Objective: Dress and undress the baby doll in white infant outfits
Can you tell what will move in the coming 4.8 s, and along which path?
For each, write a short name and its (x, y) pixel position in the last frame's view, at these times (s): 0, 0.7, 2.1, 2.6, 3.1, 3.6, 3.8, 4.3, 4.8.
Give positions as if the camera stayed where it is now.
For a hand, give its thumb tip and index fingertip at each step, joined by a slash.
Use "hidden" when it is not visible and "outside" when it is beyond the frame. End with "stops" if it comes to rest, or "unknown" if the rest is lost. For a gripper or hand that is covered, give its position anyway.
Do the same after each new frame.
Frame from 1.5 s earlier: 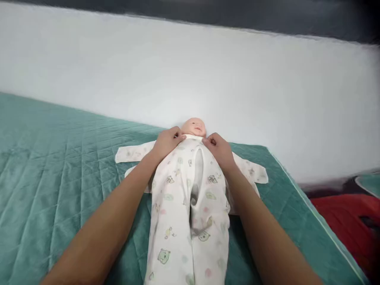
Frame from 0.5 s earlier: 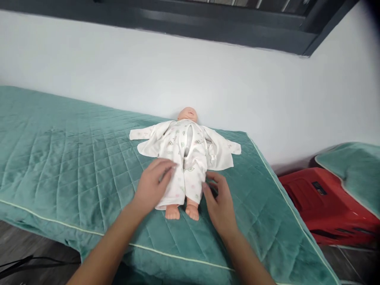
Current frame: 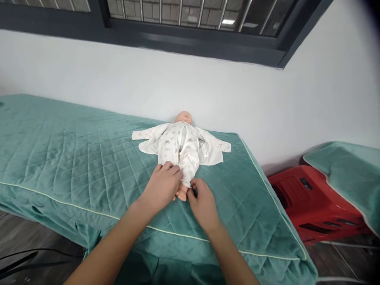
white baby pants with green animal print: (179, 153) (180, 162) (178, 156) (178, 160) stops
left hand: (177, 183)/(178, 182) (173, 200)/(181, 193) (153, 196)/(155, 195) (153, 165)/(158, 154) (167, 160)/(171, 157) (170, 159)/(170, 160) (168, 157)/(168, 158) (157, 157)/(164, 155) (154, 158)/(161, 156)
right hand: (191, 189)/(189, 188) (200, 207)/(194, 204) (171, 193)/(166, 196) (200, 164)/(194, 162) (192, 166)/(185, 164) (187, 161)/(185, 159) (188, 163)/(186, 162) (191, 167)/(185, 168) (195, 165)/(194, 169)

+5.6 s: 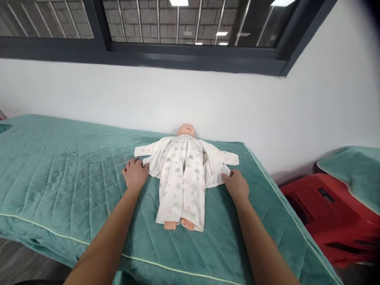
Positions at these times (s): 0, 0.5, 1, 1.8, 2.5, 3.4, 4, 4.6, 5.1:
left hand: (148, 162)/(145, 164) (178, 168)/(180, 170) (186, 130)/(190, 130) (186, 131)/(187, 133) (187, 134)/(185, 134) stops
right hand: (224, 172)/(228, 174) (194, 172)/(195, 175) (194, 134)/(194, 138) (191, 132)/(191, 134) (189, 137)/(188, 136) (190, 136)/(188, 135) (190, 135)/(187, 134) (189, 137)/(187, 135) (187, 140)/(187, 138)

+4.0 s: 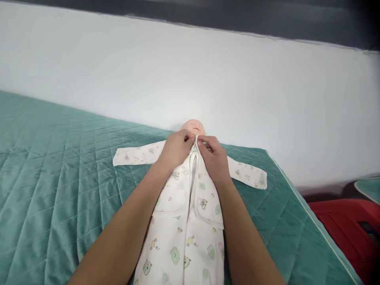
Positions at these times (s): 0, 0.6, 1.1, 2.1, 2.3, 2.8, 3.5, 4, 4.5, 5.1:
left hand: (194, 139)/(195, 142) (192, 142)/(193, 143) (194, 143)/(194, 139) (193, 145)/(191, 147) (194, 146)/(191, 150) (194, 141)/(191, 146) (193, 146)/(197, 144) (197, 143)/(198, 144) (191, 140)/(194, 142) (193, 142)/(195, 144)
right hand: (201, 142)/(196, 139) (198, 144)/(194, 140) (194, 148)/(195, 143) (200, 141)/(196, 147) (201, 141)/(196, 148) (201, 142)/(198, 148) (201, 142)/(196, 145) (202, 142)/(197, 147) (200, 142)/(195, 145) (199, 144)/(190, 145)

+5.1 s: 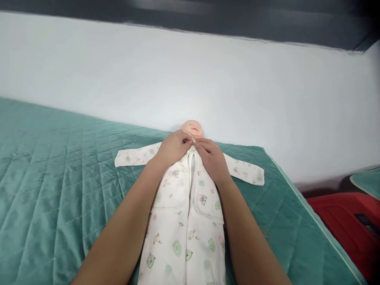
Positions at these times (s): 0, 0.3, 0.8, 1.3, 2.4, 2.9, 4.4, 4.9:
left hand: (191, 141)/(193, 144) (183, 141)/(189, 140) (189, 157)/(189, 156) (196, 153)/(193, 156) (191, 156)/(192, 155) (192, 156)/(193, 157) (188, 159)/(193, 149) (189, 158)/(189, 149)
right hand: (197, 143)/(189, 144) (194, 161)/(193, 149) (193, 163)/(196, 158) (196, 162)/(194, 160) (196, 161)/(194, 158) (196, 161)/(193, 159) (189, 167)/(193, 154) (191, 170)/(195, 158)

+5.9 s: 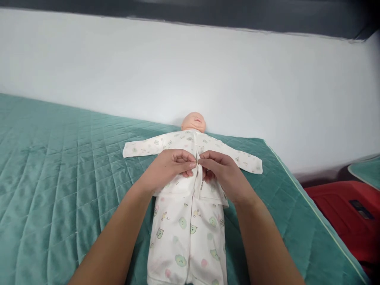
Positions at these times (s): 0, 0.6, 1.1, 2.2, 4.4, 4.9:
left hand: (197, 163)/(197, 166) (199, 163)/(196, 167) (189, 168)/(194, 163) (173, 146)/(174, 145) unknown
right hand: (199, 159)/(201, 169) (200, 154)/(200, 163) (199, 153)/(200, 162) (222, 145)/(219, 149) unknown

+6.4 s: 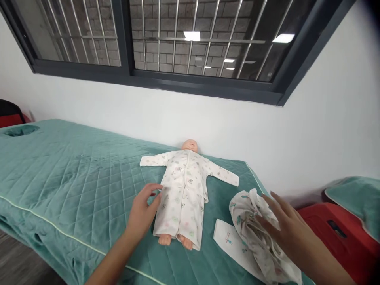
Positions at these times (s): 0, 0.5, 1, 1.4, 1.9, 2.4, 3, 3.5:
white infant garment with teal print: (230, 228) (257, 213) stops
left hand: (160, 193)/(164, 188) (187, 151)/(191, 148) (187, 152)/(191, 150) (187, 152)/(191, 150) (188, 153)/(192, 154) (189, 154)/(193, 157) stops

